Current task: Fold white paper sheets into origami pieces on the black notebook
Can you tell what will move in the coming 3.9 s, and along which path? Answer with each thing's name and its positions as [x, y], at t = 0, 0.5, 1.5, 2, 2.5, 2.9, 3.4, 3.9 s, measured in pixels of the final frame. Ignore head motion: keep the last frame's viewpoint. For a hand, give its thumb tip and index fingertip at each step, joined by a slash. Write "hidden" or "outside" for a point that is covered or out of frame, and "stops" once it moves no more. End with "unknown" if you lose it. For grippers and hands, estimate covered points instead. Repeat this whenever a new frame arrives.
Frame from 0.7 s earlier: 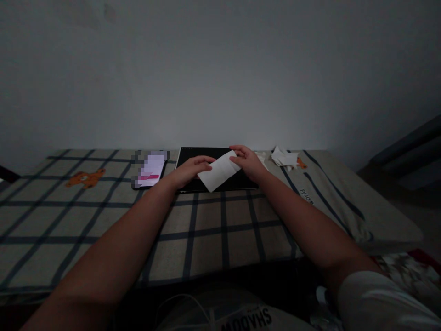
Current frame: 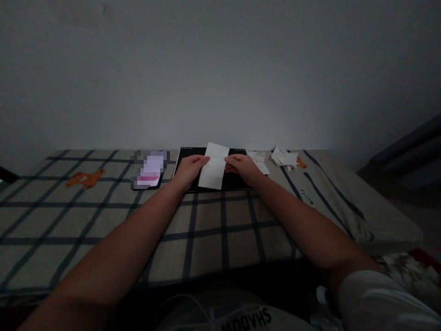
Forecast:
white paper sheet: [214, 165] [219, 171] [217, 159] [218, 156] [219, 151] [221, 149] [215, 158] [211, 174]
left hand: [210, 157]/[210, 161] [211, 159]/[208, 164] [212, 158]/[210, 164] [212, 159]/[211, 164] [214, 160]/[211, 165] [213, 161]/[211, 163] [201, 159]/[203, 163] [204, 166]/[206, 160]
right hand: [223, 159]/[223, 162] [224, 159]/[224, 163] [224, 160]/[224, 163] [224, 160]/[225, 162] [225, 159]/[226, 160] [226, 159]/[227, 160] [225, 164]/[225, 159] [223, 181]/[219, 176]

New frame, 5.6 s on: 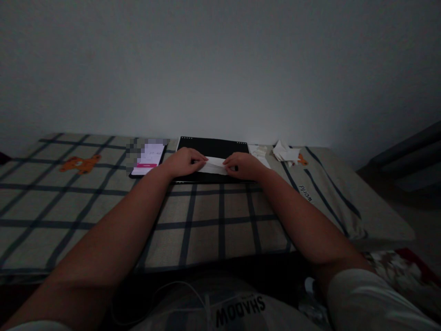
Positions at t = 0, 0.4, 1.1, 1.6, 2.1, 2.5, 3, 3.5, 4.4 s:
white paper sheet: [214, 165] [213, 166] [214, 165] [216, 164] [214, 172] [219, 170] [222, 160] [224, 164] [225, 165]
left hand: [205, 164]/[208, 166] [204, 160]/[203, 160] [206, 159]/[205, 159] [205, 161]/[208, 155] [216, 162]/[215, 163] [219, 162]/[217, 165] [221, 157]/[220, 158] stops
right hand: [227, 170]/[224, 170] [224, 165]/[224, 170] [227, 163]/[227, 165] [228, 157]/[227, 158] [223, 157]/[221, 152] [225, 152]/[224, 150] [225, 148]/[226, 149] [221, 151]/[227, 158] [221, 152]/[226, 159]

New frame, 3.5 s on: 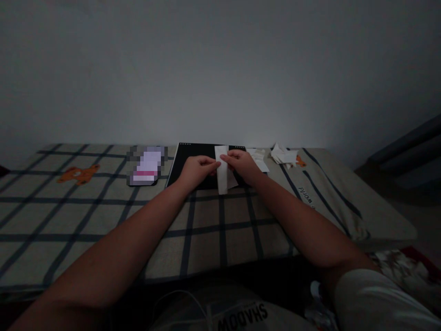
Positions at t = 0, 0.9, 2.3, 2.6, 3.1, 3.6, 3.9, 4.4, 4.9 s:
white paper sheet: [223, 169] [224, 170] [223, 172] [224, 172] [222, 168] [219, 165] [222, 162] stops

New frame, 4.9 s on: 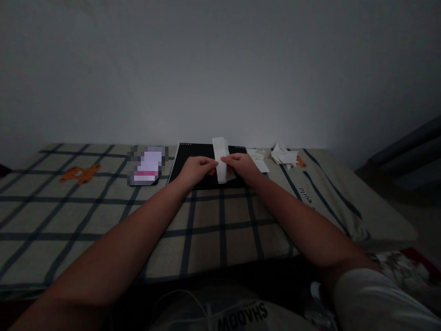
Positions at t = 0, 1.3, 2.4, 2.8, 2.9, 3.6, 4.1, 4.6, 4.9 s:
white paper sheet: [221, 160] [218, 150] [218, 145] [218, 144] [220, 144] [221, 150] [220, 156] [219, 161] [219, 166]

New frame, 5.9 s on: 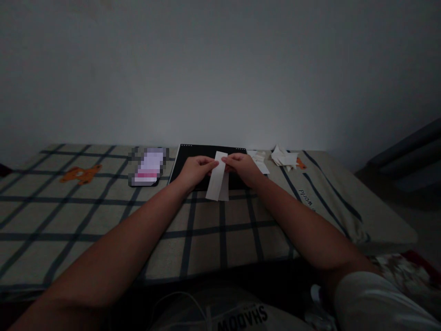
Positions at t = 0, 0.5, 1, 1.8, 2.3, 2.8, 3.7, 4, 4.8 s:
white paper sheet: [218, 177] [218, 179] [218, 181] [220, 172] [220, 169] [220, 163] [221, 155] [221, 152] [222, 149]

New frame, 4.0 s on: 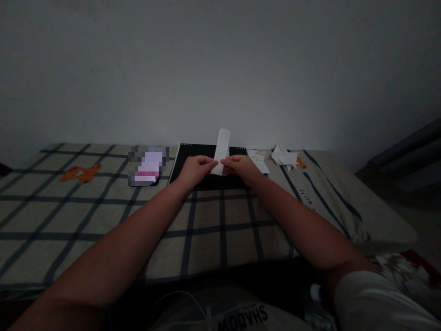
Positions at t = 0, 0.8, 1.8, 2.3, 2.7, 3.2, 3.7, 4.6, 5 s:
white paper sheet: [221, 152] [222, 149] [220, 146] [219, 152] [219, 160] [221, 166] [220, 172] [220, 178] [218, 173]

